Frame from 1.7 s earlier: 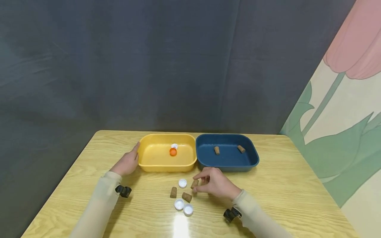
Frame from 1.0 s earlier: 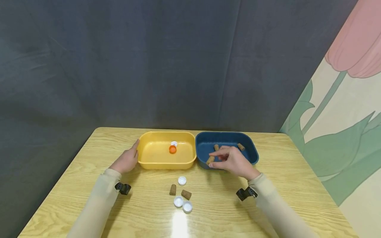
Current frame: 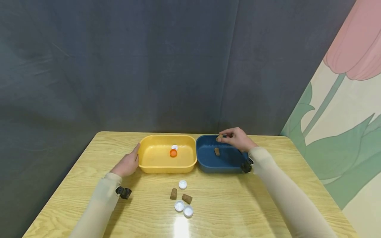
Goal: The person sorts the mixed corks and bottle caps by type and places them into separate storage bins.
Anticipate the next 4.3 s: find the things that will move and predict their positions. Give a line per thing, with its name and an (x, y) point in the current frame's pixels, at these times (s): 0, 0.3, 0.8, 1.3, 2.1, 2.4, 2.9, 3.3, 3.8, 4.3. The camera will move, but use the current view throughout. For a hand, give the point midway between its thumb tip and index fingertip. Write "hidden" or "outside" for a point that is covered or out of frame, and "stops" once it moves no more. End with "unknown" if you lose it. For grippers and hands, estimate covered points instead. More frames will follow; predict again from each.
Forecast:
brown cork: (220, 138) (219, 138) (216, 138) (217, 143) (220, 147) stops
right hand: (223, 138) (222, 139) (219, 139) (220, 143) (219, 143) (213, 150) (198, 184) (190, 200) (189, 206) (190, 211)

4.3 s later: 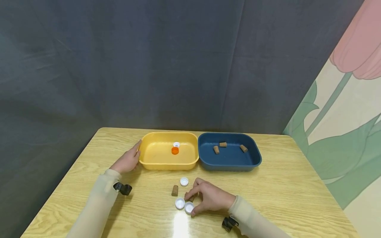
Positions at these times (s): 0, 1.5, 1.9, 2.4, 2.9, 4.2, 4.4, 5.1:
white bottle cap: (189, 208) (189, 196) (190, 180) (190, 160) (185, 149) (178, 139) (179, 141) (183, 146)
right hand: (191, 209) (191, 199) (193, 183) (193, 164) (188, 151) (182, 142) stops

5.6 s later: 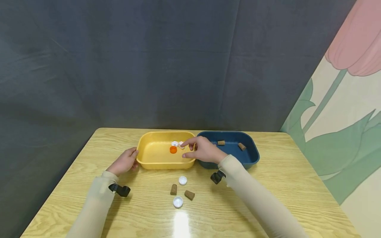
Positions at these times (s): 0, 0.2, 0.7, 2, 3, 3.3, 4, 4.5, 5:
brown cork: (189, 194) (189, 194) (189, 194) (190, 194) (193, 188) (197, 183) (208, 160) (217, 140) (225, 134)
right hand: (185, 153) (190, 167) (194, 192) (192, 197) (195, 190) (199, 184) (210, 163) (219, 143) (227, 136)

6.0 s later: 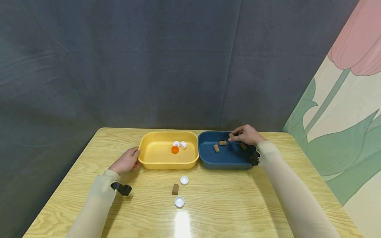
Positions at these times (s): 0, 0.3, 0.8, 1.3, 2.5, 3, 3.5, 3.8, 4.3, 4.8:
brown cork: (232, 136) (231, 137) (229, 144) stops
white bottle cap: (180, 202) (180, 202) (180, 202) (180, 202) (180, 202) (180, 202) (179, 202) (179, 202) (181, 197) (183, 183)
right hand: (234, 137) (234, 137) (234, 137) (225, 143) (189, 198) (183, 202) (182, 206) (182, 206) (184, 201) (186, 186)

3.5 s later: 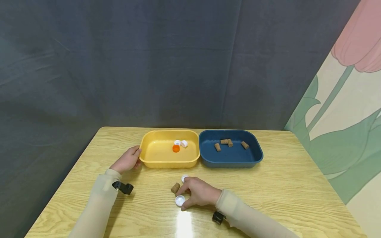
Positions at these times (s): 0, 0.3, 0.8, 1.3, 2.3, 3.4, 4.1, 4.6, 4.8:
white bottle cap: (180, 201) (180, 201) (182, 196) (184, 182) (181, 148) (175, 138) (177, 142) stops
right hand: (183, 205) (183, 205) (185, 200) (187, 185) (183, 151) (179, 140) (180, 141) (178, 142) (178, 150)

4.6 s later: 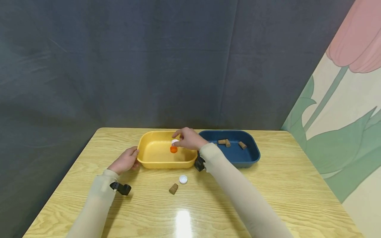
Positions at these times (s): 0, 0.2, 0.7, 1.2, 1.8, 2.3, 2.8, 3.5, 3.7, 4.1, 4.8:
white bottle cap: (183, 179) (183, 179) (183, 179) (183, 179) (185, 180) (186, 181) (185, 183) (183, 179) (182, 176) (180, 165) (175, 144)
right hand: (176, 142) (176, 150) (183, 178) (186, 184) (186, 184) (187, 185) (187, 187) (184, 183) (184, 180) (182, 168) (177, 147)

